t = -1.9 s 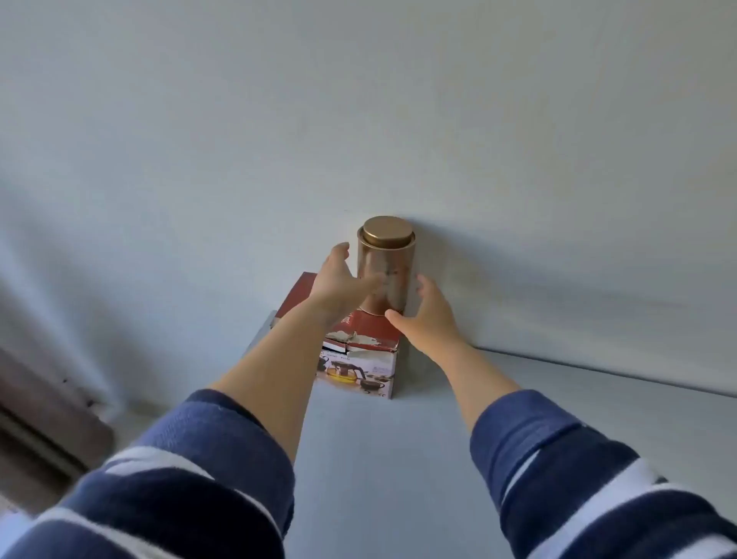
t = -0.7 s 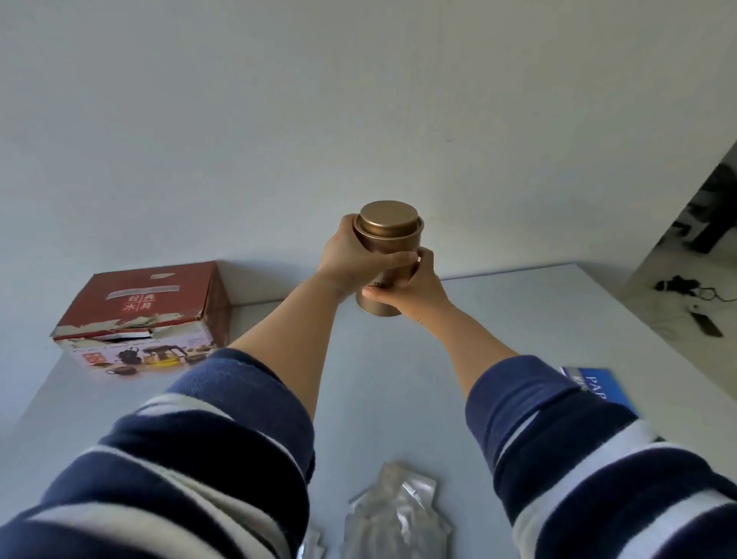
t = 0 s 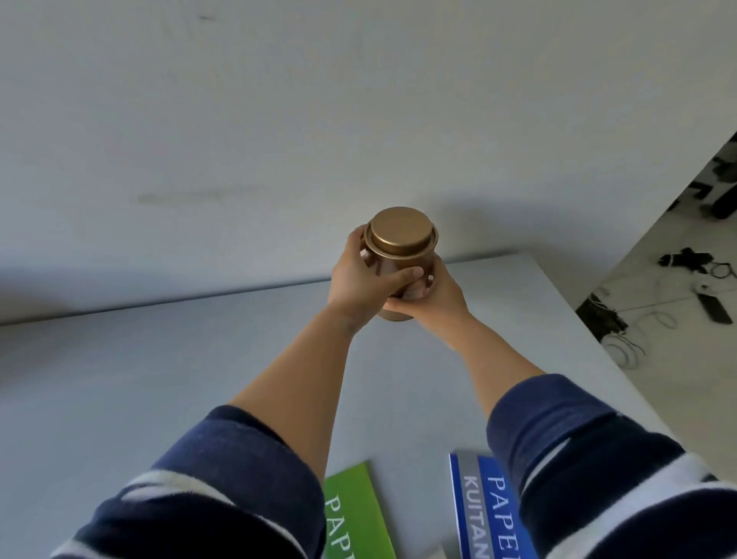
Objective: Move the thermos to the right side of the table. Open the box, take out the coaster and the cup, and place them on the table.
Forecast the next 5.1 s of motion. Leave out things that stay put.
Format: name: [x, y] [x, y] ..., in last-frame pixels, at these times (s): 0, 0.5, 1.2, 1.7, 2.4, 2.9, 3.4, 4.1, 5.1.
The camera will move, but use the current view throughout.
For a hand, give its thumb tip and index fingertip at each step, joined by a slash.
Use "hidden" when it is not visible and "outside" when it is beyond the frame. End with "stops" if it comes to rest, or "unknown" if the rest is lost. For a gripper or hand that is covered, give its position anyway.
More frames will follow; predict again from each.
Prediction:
left hand: [420, 273]/[380, 227] [421, 257]/[380, 214] [117, 394]/[137, 307] outside outside outside outside outside outside
right hand: [379, 302]/[409, 252] [383, 290]/[414, 238] [235, 410]/[267, 328] outside outside outside outside outside outside

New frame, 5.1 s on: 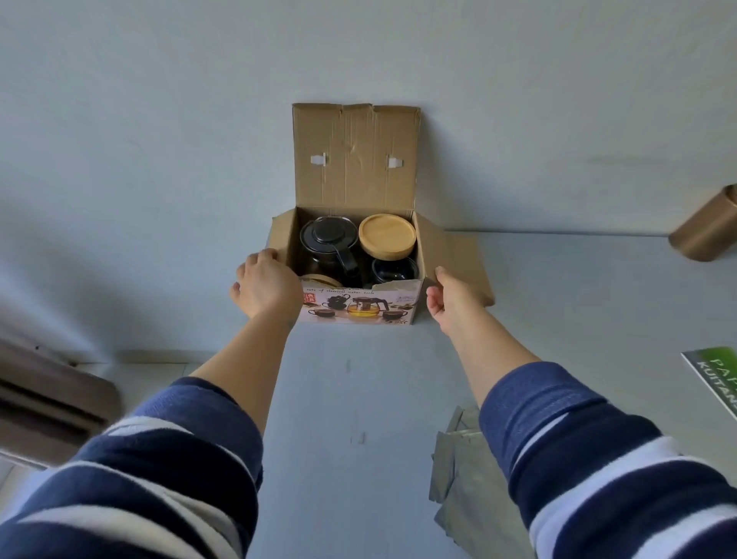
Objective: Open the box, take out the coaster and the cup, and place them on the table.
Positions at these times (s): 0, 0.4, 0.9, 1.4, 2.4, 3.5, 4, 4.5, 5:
round wooden coaster: [387, 235] [387, 235] [383, 235] [386, 225] [616, 250] [619, 241] stops
left hand: [269, 262]/[268, 251] [344, 270]/[281, 251] [344, 270]/[282, 253] [344, 268]/[280, 253] [602, 330]/[562, 282] [516, 273]/[519, 262] [287, 262]/[270, 248] [289, 283]/[306, 264] [291, 280]/[306, 262]
right hand: [440, 269]/[457, 286] [440, 271]/[441, 283] [364, 248]/[391, 224] [368, 240]/[390, 215] [600, 263]/[618, 246] [555, 271]/[545, 259] [376, 248]/[361, 249] [315, 276]/[313, 268] [321, 276]/[308, 284]

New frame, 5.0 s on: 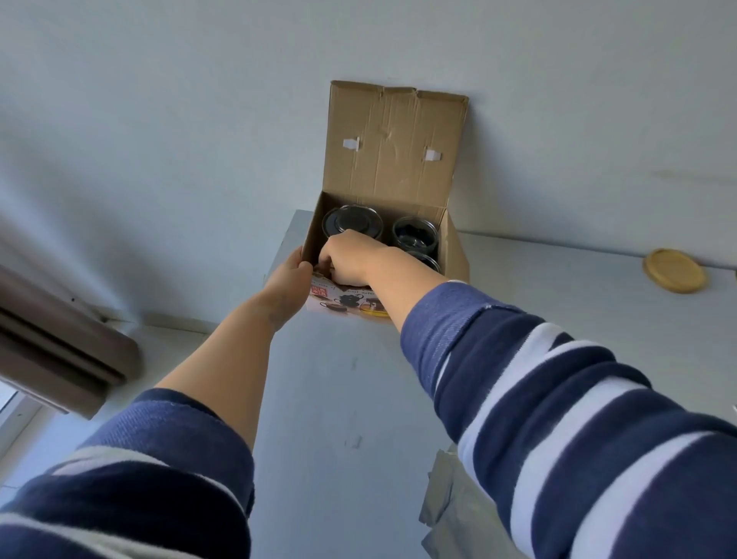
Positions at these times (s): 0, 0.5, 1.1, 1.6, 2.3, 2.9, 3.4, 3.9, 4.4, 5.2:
round wooden coaster: [332, 262] [334, 251] [493, 267] [616, 283] [600, 259] [608, 259] stops
glass cup with black handle: [423, 264] [423, 264] [423, 264] [423, 264] [423, 264] [423, 264] [416, 265] [410, 266] [410, 265] [513, 246]
left hand: [306, 269]/[324, 252] [309, 257]/[300, 227] [480, 235]/[497, 231] [553, 315]/[553, 275] [543, 318]/[523, 290] [534, 319]/[524, 291] [463, 229]/[475, 224] [354, 266]/[325, 223] stops
right hand: [338, 269]/[324, 275] [349, 243]/[348, 221] [481, 249]/[474, 250] [598, 286]/[619, 277] [582, 263]/[601, 253] [592, 271]/[613, 240] [518, 266]/[529, 242] [388, 276]/[424, 256] [386, 282]/[424, 254] [481, 246]/[522, 231]

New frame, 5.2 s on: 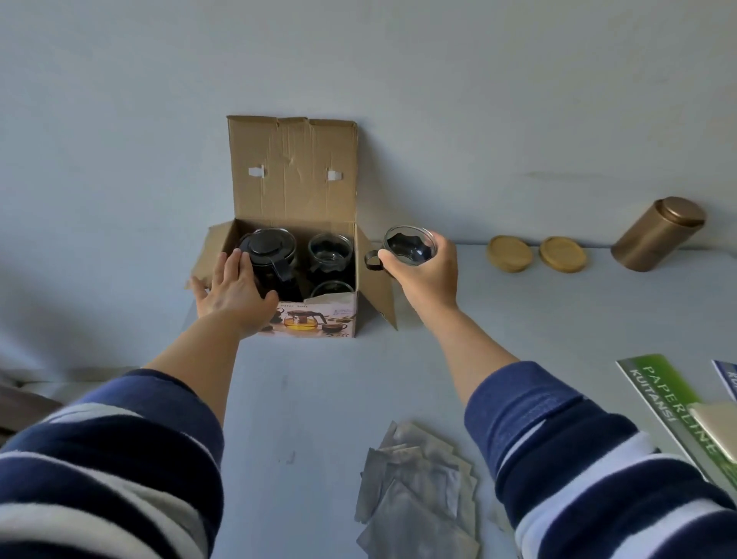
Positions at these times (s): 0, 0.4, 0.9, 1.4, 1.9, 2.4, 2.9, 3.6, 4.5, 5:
glass cup with black handle: [409, 249] [498, 280] [549, 319] stops
glass cup with black handle: [332, 290] [332, 290] [332, 290] [332, 290] hidden hidden hidden [324, 258] [559, 342] [588, 375]
left hand: [268, 288]/[239, 251] [418, 277]/[419, 245] [463, 350]/[440, 320] [462, 351]/[438, 319] [337, 286]/[341, 248] [280, 320]/[242, 261] [278, 329]/[253, 258] [285, 332]/[258, 259] [444, 337]/[440, 302] [476, 395]/[451, 348]
right hand: [380, 252]/[417, 235] [473, 278]/[505, 266] [532, 319]/[559, 309] [539, 318]/[582, 300] [417, 275]/[412, 255] [321, 281]/[328, 269] [334, 288]/[337, 290] [301, 273]/[342, 233] [535, 346]/[564, 323] [562, 380]/[593, 357]

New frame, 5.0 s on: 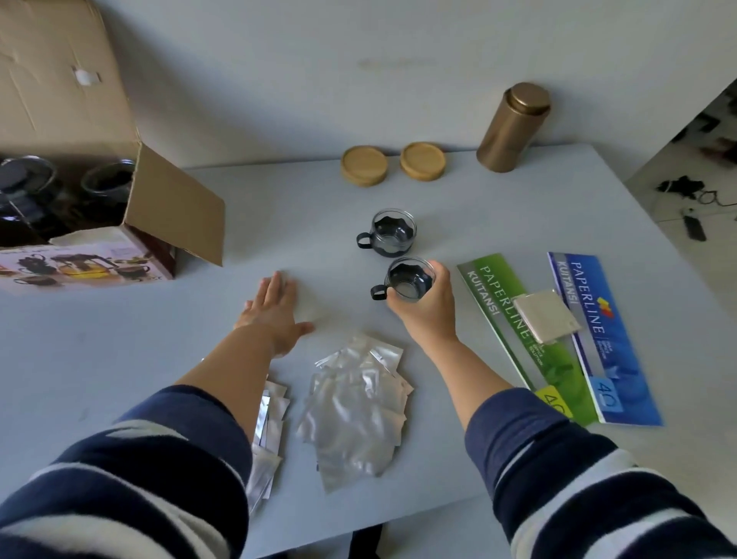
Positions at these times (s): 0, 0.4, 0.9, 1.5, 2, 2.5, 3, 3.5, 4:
glass cup with black handle: [111, 183] [111, 183] [111, 183] [105, 180] [86, 157] [237, 137] [447, 182] [455, 220] [445, 224]
left hand: [310, 318]/[287, 274] [311, 318]/[288, 273] [105, 190]/[113, 157] [23, 194]/outside [27, 194]/outside [154, 166]/[143, 136] [337, 281]/[302, 241] [335, 281]/[302, 242] [325, 269]/[293, 224]
right hand: [389, 291]/[424, 263] [379, 284]/[437, 244] [198, 193]/[206, 158] [78, 202]/[131, 153] [59, 177]/[102, 123] [210, 152]/[256, 109] [431, 191]/[463, 165] [441, 227]/[471, 207] [430, 203]/[458, 175]

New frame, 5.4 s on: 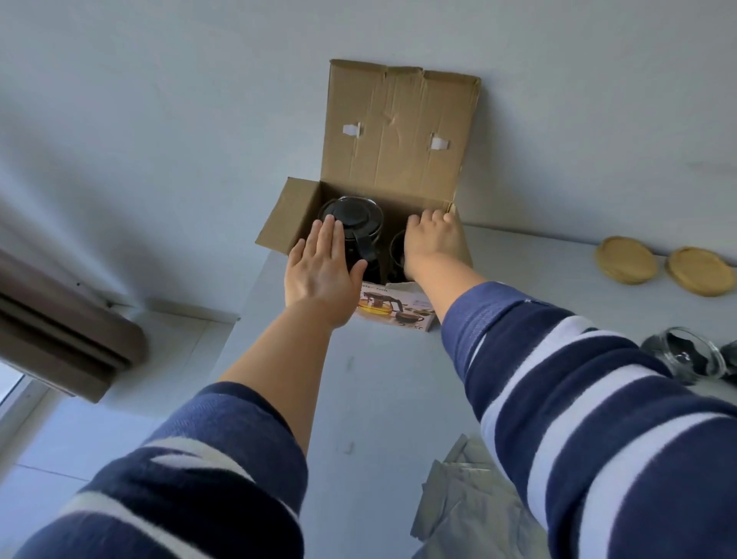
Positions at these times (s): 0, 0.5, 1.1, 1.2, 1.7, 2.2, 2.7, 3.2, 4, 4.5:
glass cup with black handle: [405, 250] [469, 196] outside outside outside outside outside outside outside hidden
left hand: [359, 254]/[333, 216] [362, 254]/[339, 217] [602, 387]/[586, 337] [614, 403]/[591, 356] [617, 423]/[593, 370] [617, 421]/[593, 370] [616, 419]/[592, 369] [611, 389]/[592, 348] [327, 253]/[300, 211] [324, 258]/[294, 223]
right hand: [414, 258]/[418, 217] [445, 220]/[489, 165] outside outside outside outside outside outside [374, 246]/[380, 246] [368, 241]/[379, 255]

